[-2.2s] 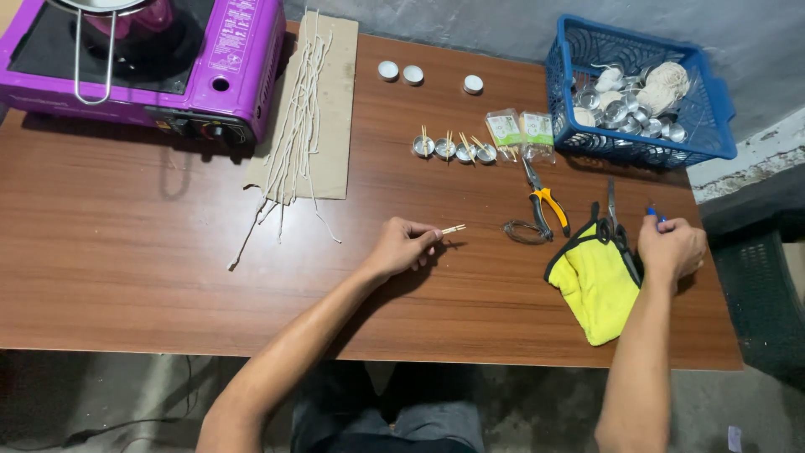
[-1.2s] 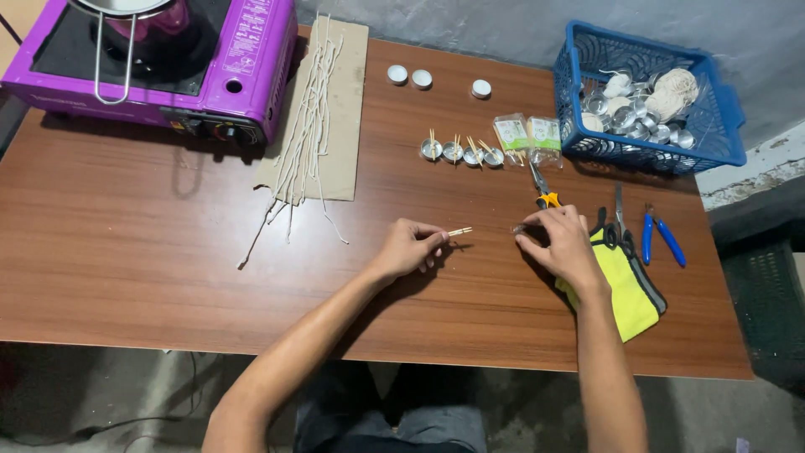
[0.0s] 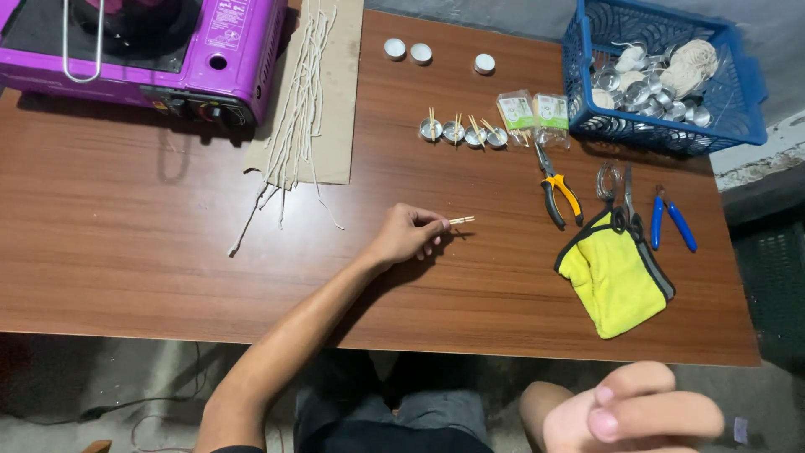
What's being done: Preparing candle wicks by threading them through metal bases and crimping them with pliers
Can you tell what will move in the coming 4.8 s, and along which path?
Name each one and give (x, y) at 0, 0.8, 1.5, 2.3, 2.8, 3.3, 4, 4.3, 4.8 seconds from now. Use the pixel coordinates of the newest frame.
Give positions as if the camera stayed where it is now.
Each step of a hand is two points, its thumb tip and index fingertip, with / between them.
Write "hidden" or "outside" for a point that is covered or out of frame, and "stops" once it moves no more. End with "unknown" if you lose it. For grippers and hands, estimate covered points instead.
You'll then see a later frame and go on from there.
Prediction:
left hand: (447, 223)/(453, 230) (444, 225)/(448, 223) (437, 220)/(442, 225) (447, 212)/(442, 235) (443, 212)/(437, 232) (451, 217)/(442, 235) (445, 217)/(436, 235) stops
right hand: (648, 398)/(603, 443) (487, 197)/(486, 177) (461, 223)/(454, 217) (466, 224)/(457, 218) (468, 227)/(457, 217) (471, 224)/(460, 222) (460, 230)/(459, 223) (461, 228)/(460, 221) (462, 225)/(461, 211)

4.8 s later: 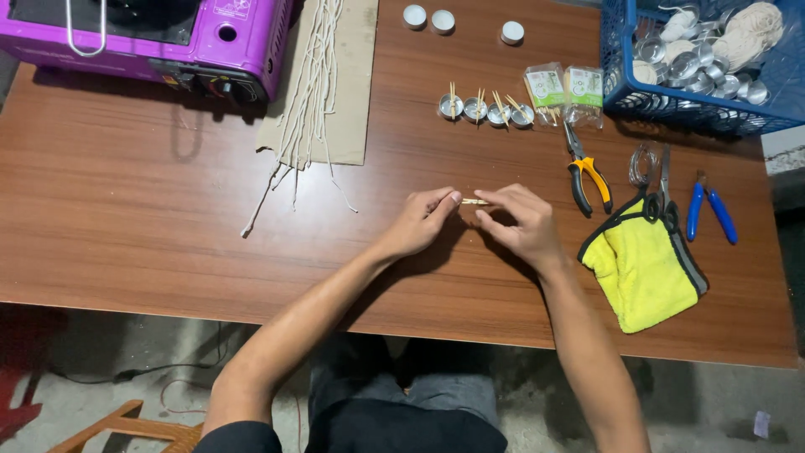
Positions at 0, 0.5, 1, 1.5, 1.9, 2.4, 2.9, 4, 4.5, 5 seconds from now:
yellow and black needle-nose pliers: (581, 164) (581, 164) (581, 164) (581, 164) (581, 164) (581, 164) (581, 165) (540, 193) (519, 208) (521, 209)
left hand: (458, 197)/(447, 218) (464, 207)/(453, 227) (452, 219)/(460, 205) (445, 225)/(455, 220) (451, 223)/(459, 219) (450, 218)/(450, 219) (444, 211)/(448, 212) (438, 208)/(438, 203) stops
right hand: (477, 209)/(476, 195) (479, 211)/(477, 217) (484, 212)/(483, 217) (481, 214)/(480, 219) (483, 216)/(481, 220) (547, 173)/(546, 174) (570, 185)/(589, 184) (534, 211)/(549, 212) (512, 223)/(529, 223) (515, 223)/(533, 223)

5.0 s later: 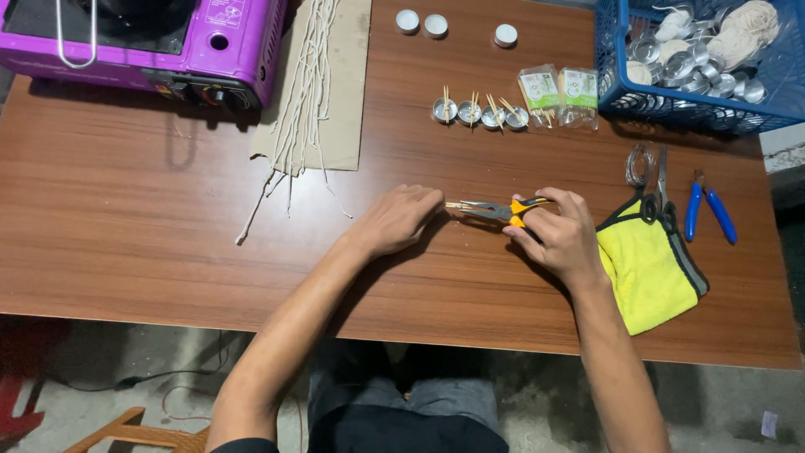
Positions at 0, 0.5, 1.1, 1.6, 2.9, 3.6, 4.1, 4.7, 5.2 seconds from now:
pair of toothpicks with wick: (454, 205) (454, 207) (454, 208) (453, 209) (451, 209) (453, 207) (455, 204) (457, 189) (450, 172)
yellow and black needle-nose pliers: (513, 213) (514, 214) (513, 216) (512, 217) (514, 216) (514, 213) (514, 211) (544, 184) (492, 213)
left hand: (433, 213)/(433, 214) (436, 213)/(433, 215) (435, 213)/(435, 215) (435, 213)/(432, 216) (435, 215)/(432, 217) (438, 211)/(436, 214) (438, 210)/(433, 213) (442, 199)/(439, 204) (435, 180)/(445, 193)
right hand: (509, 227)/(527, 226) (509, 228)/(529, 231) (504, 230)/(528, 229) (504, 231)/(525, 228) (504, 234)/(529, 227) (504, 229)/(532, 224) (509, 228)/(535, 224) (555, 197)/(525, 180) (510, 221)/(483, 217)

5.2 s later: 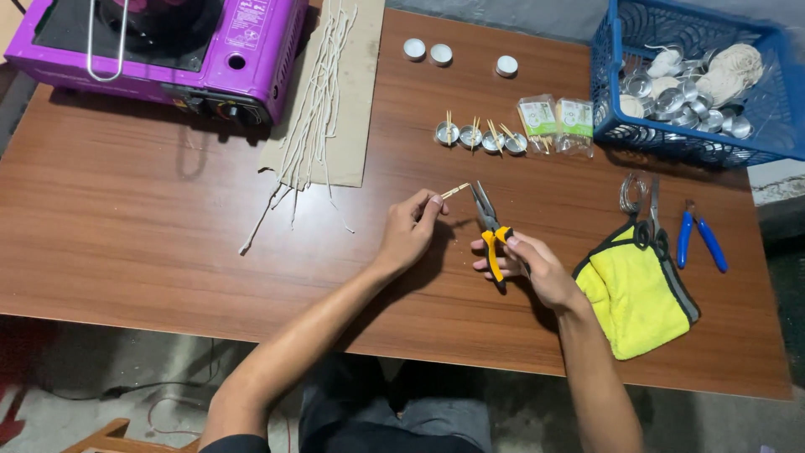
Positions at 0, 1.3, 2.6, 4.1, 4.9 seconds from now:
pair of toothpicks with wick: (453, 191) (465, 204) (462, 205) (464, 208) (468, 216)
yellow and black needle-nose pliers: (493, 232) (491, 238) (487, 238) (490, 237) (490, 248)
left hand: (438, 198)/(447, 211) (455, 211)/(458, 226) (451, 212)/(450, 228) (453, 215)/(450, 229) (457, 219)/(450, 235)
right hand: (509, 240)/(483, 236) (498, 243)/(480, 256) (493, 246)/(476, 248) (496, 249)/(494, 240) (486, 267)/(478, 271)

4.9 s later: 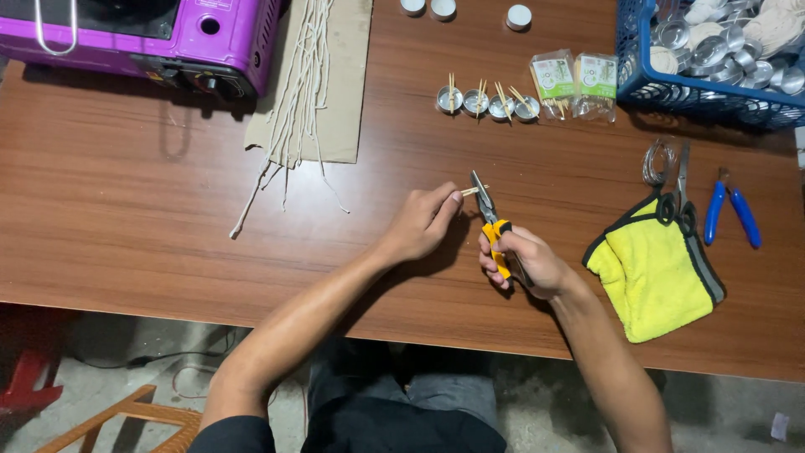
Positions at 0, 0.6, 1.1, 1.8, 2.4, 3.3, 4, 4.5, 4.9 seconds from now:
pair of toothpicks with wick: (470, 191) (471, 192) (470, 191) (458, 176) (465, 193) (469, 200) (467, 194) (461, 175) (462, 179)
yellow and black needle-nose pliers: (494, 226) (492, 236) (480, 234) (509, 222) (575, 181) (586, 206) stops
left hand: (459, 196)/(452, 213) (458, 196)/(453, 213) (459, 200)/(449, 214) (441, 180)/(444, 204) (451, 197)/(449, 213) (458, 199)/(450, 219) (452, 189)/(441, 208) (439, 174)/(434, 195) (439, 177)/(435, 197)
right hand: (492, 246)/(483, 249) (488, 248)/(481, 252) (496, 251)/(475, 217) (517, 232)/(495, 206) (569, 183)/(586, 162) (484, 206)/(479, 194) (484, 201)/(481, 191) (709, 84)/(740, 69) (697, 88)/(714, 81)

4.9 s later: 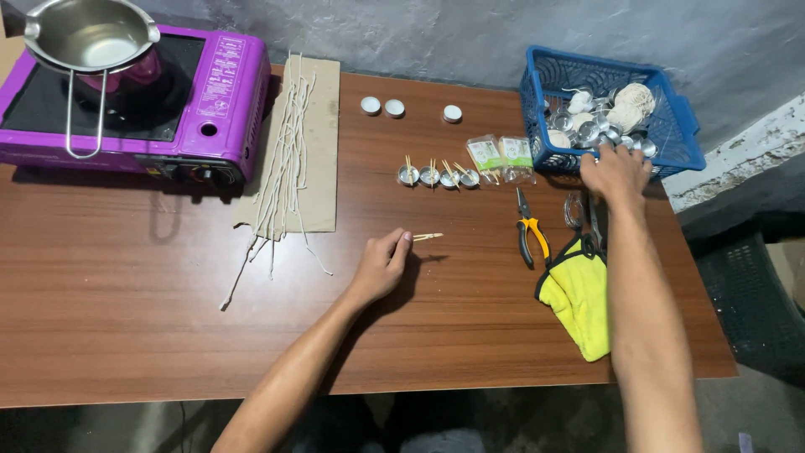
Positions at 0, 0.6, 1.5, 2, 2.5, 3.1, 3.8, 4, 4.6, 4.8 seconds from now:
pair of toothpicks with wick: (426, 237) (425, 236) (415, 224) (423, 233) stops
aluminum tealight cup: hidden hidden (456, 220) (441, 232) (447, 229) (448, 222) stops
aluminum tealight cup: hidden hidden hidden hidden (454, 224) (495, 198) (595, 161) hidden hidden hidden
right hand: (587, 156)/(598, 151) (579, 166)/(605, 161) (456, 231)/(465, 228) (456, 233)/(454, 221) (452, 235)/(458, 232) (491, 210)/(497, 207) (586, 158)/(591, 154) (534, 181)/(533, 179) (438, 241)/(434, 236) (445, 235)/(441, 233)

